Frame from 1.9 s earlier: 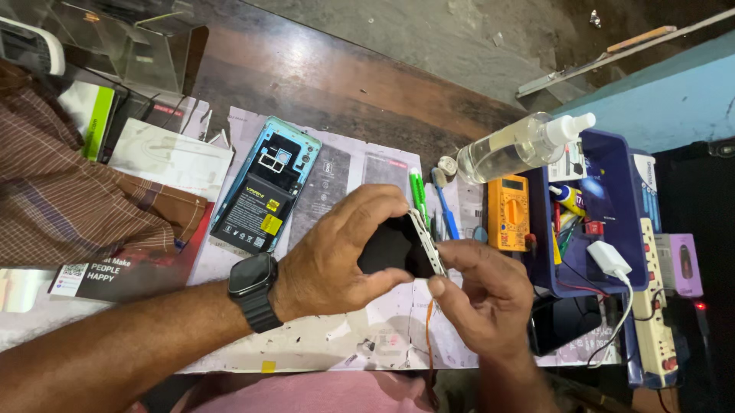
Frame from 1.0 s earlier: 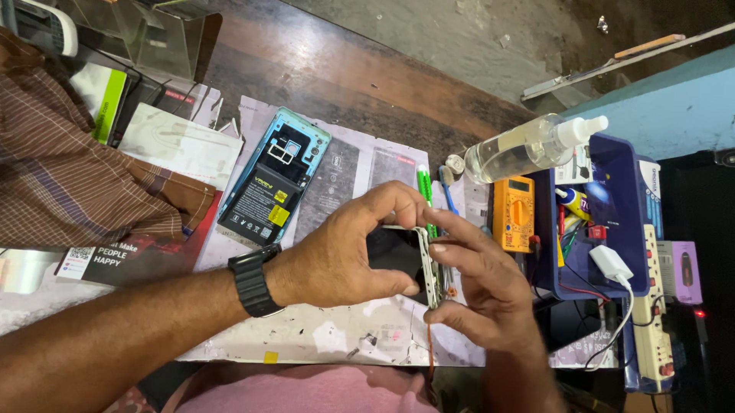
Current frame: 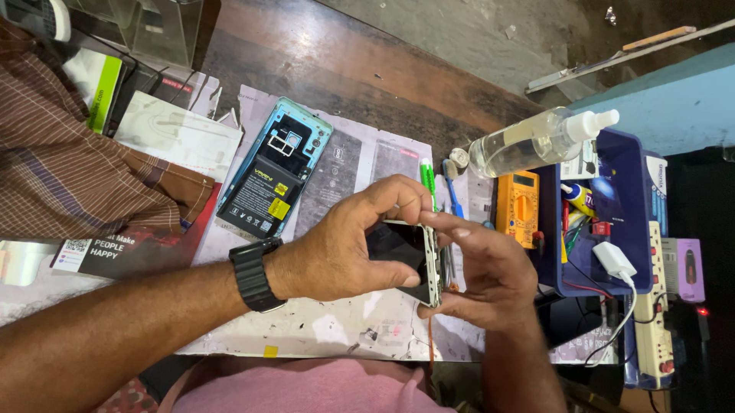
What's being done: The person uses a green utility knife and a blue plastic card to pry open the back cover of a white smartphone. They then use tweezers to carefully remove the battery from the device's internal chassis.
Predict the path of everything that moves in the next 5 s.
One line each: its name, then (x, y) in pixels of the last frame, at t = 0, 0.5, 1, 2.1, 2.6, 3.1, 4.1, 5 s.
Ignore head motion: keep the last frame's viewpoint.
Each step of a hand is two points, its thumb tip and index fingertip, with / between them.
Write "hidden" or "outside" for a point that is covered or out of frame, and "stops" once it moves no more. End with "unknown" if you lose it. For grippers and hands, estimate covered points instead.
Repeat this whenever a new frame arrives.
black phone display panel: (400, 255) (401, 250) (400, 247) (398, 249) (398, 247) (400, 249) (405, 257) (410, 244)
white smartphone chassis frame: (433, 266) (436, 260) (436, 257) (432, 259) (434, 255) (436, 255) (441, 255) (450, 247)
left hand: (411, 282)/(409, 227) (412, 275)/(417, 220) (410, 274)/(417, 219) (408, 281)/(406, 220) (411, 279)/(413, 217) (411, 280)/(420, 212) (409, 297)/(435, 225) (398, 283)/(424, 197)
right hand: (429, 314)/(458, 234) (431, 308)/(469, 229) (429, 308)/(465, 229) (427, 310)/(457, 230) (427, 305)/(458, 227) (429, 304)/(457, 227) (430, 307)/(460, 232) (431, 295)/(469, 216)

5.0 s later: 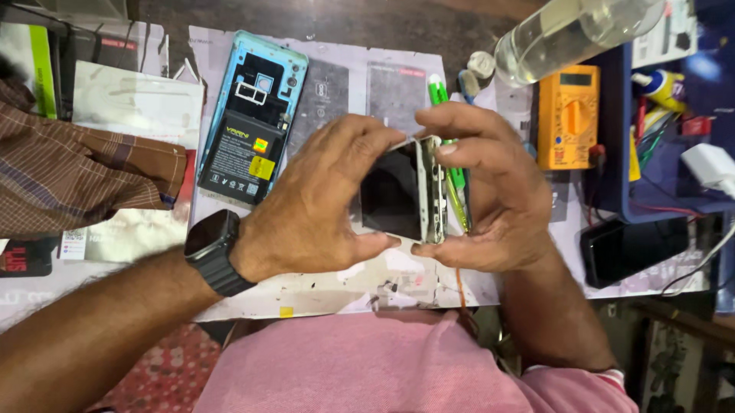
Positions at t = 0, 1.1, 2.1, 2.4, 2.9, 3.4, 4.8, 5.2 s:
black phone display panel: (394, 193) (360, 179) (316, 99) (347, 134) (342, 144) (326, 115) (328, 127) (326, 126)
white smartphone chassis frame: (434, 193) (432, 172) (385, 109) (411, 155) (403, 169) (392, 157) stops
left hand: (389, 238)/(400, 132) (404, 243)/(395, 140) (385, 222)/(402, 158) (381, 241)/(412, 142) (365, 252)/(409, 141) (345, 233)/(409, 139) (328, 258)/(373, 126) (329, 256)/(372, 124)
right hand: (421, 251)/(450, 151) (427, 235)/(487, 112) (504, 282)/(553, 209) (481, 265)/(503, 213) (417, 209)/(432, 145) (465, 175)/(490, 140) (392, 236)/(391, 236) (383, 229)/(394, 221)

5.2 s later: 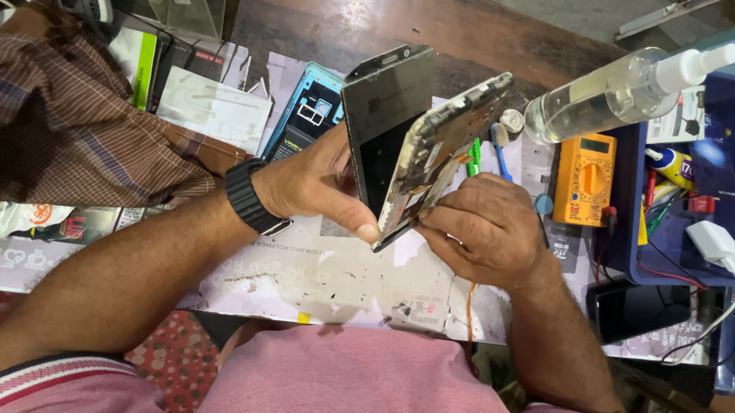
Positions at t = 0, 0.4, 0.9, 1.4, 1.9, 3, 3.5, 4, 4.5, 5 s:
black phone display panel: (384, 126) (367, 111) (391, 119) (423, 147) (408, 139) (376, 130) (371, 126) (374, 121) (370, 119) (352, 135)
white smartphone chassis frame: (434, 158) (427, 142) (452, 120) (482, 152) (501, 159) (508, 142) (518, 143) (505, 131) (504, 125) (521, 153)
left hand: (369, 238)/(420, 132) (371, 222)/(417, 121) (413, 216)/(430, 88) (422, 238)/(421, 79) (420, 237)/(405, 76) (420, 222)/(376, 73) (418, 221)/(371, 76) (419, 221)/(375, 75) (419, 219)/(384, 82) (414, 223)/(388, 107)
right hand: (416, 225)/(430, 216) (416, 237)/(439, 201) (407, 228)/(457, 150) (428, 220)/(449, 144) (446, 223)/(461, 134) (456, 208)/(497, 113) (464, 205)/(498, 119) (459, 195)/(480, 126) (465, 186)/(487, 124) (460, 209)/(511, 116)

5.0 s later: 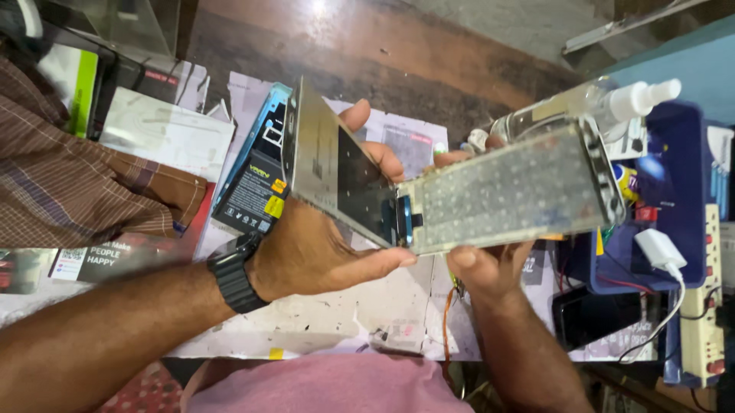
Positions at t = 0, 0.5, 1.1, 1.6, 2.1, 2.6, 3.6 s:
black phone display panel: (341, 172) (339, 171) (335, 166) (333, 161) (335, 137) (332, 137) (325, 138)
white smartphone chassis frame: (511, 190) (521, 205) (521, 203) (517, 188) (508, 175) stops
left hand: (407, 262)/(380, 145) (410, 259)/(391, 158) (413, 248)/(349, 96) (404, 249)/(385, 147) (400, 241)/(355, 98) (399, 240)/(355, 95) (399, 232)/(346, 83)
right hand: (455, 249)/(497, 149) (450, 254)/(514, 146) (448, 249)/(517, 150) (460, 244)/(507, 144) (469, 233)/(493, 140) (468, 232)/(487, 138) (470, 225)/(490, 129)

